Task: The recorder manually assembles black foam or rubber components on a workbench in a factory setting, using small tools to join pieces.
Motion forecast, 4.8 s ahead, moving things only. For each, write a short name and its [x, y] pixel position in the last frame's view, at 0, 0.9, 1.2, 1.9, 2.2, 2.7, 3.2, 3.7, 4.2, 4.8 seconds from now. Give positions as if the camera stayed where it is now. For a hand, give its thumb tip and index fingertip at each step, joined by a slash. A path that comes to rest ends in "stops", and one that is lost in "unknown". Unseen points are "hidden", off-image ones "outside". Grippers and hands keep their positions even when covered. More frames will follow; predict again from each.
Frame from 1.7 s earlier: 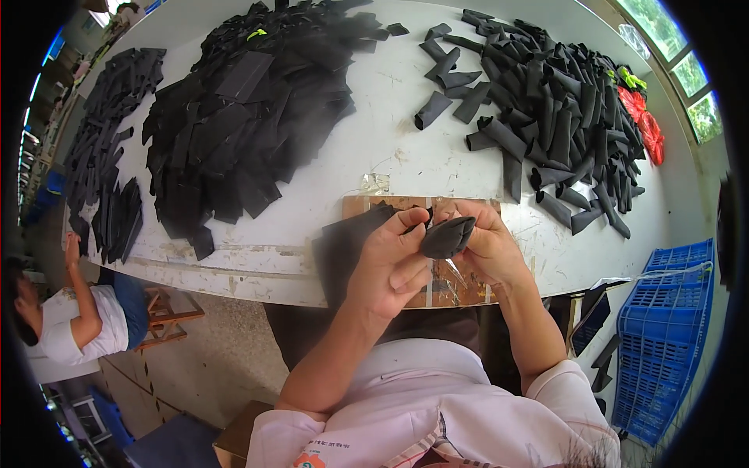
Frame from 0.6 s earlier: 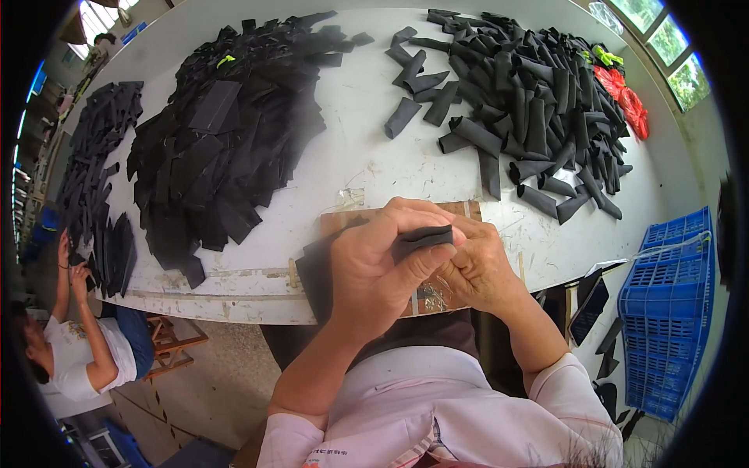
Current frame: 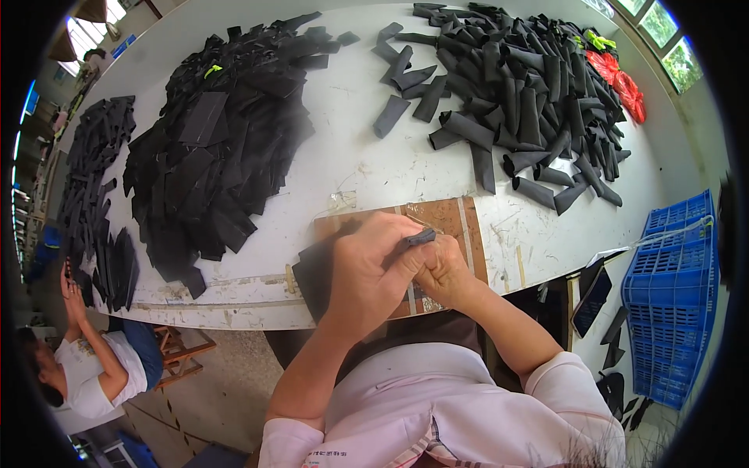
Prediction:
black fabric sleeve piece: [415, 240] [385, 256] [537, 78] [478, 124] stops
black fabric sleeve piece: hidden hidden hidden [332, 273] [298, 279] [324, 306] [315, 323] [284, 312] [299, 309] [305, 321]
left hand: [431, 246]/[423, 240] [341, 239]/[357, 236] [289, 274]/[295, 268] [316, 266]/[315, 260] [285, 290]/[287, 286] [300, 349]/[306, 328] [306, 340]/[304, 337] [301, 342]/[292, 336] [291, 334]/[279, 325] [305, 340]/[293, 325]
right hand: [400, 262]/[400, 254] [396, 273]/[424, 266] [490, 153]/[464, 184] [546, 424]/[539, 435] [356, 332]/[356, 314] [332, 295]/[323, 306] [336, 313]/[350, 299] [317, 330]/[310, 322] [306, 335]/[314, 340] [311, 353]/[311, 335]

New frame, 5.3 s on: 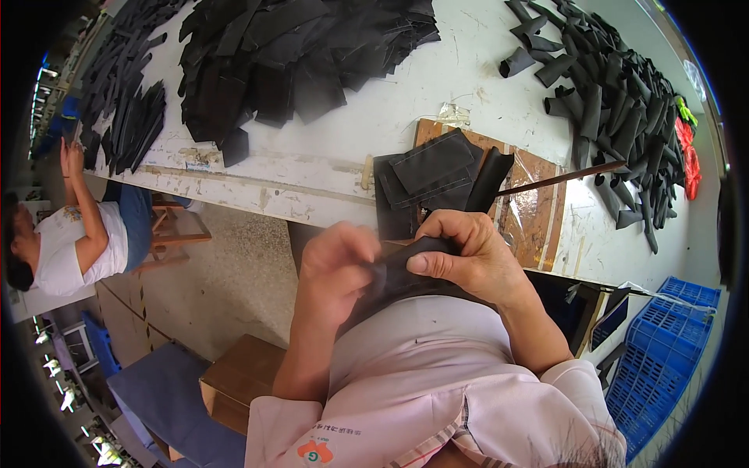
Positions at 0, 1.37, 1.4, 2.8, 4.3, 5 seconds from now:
black fabric sleeve piece: [407, 264] [430, 268] [428, 267] [412, 255] [420, 237] [444, 261]
left hand: [366, 275]/[372, 255] [412, 251]/[413, 253] [411, 251]/[412, 253] [387, 258]/[389, 249] [412, 243]/[408, 217] [439, 282]/[436, 242]
right hand: [409, 267]/[419, 257] [430, 263]/[440, 252] [430, 264]/[440, 253] [419, 245]/[422, 243] [430, 242]/[430, 246] [463, 255]/[465, 260]

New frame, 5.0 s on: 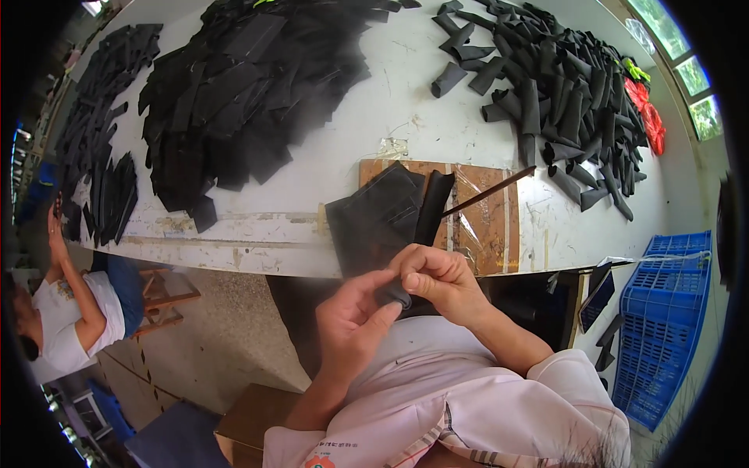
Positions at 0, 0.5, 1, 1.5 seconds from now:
black fabric sleeve piece: [396, 294] [445, 268] [472, 183] [438, 186]
left hand: [396, 312]/[386, 277] [443, 275]/[438, 259] [444, 166]/[469, 145] [417, 180]/[434, 167]
right hand: [409, 285]/[413, 289] [451, 268]/[464, 259] [496, 158]/[493, 184] [467, 174]/[464, 202]

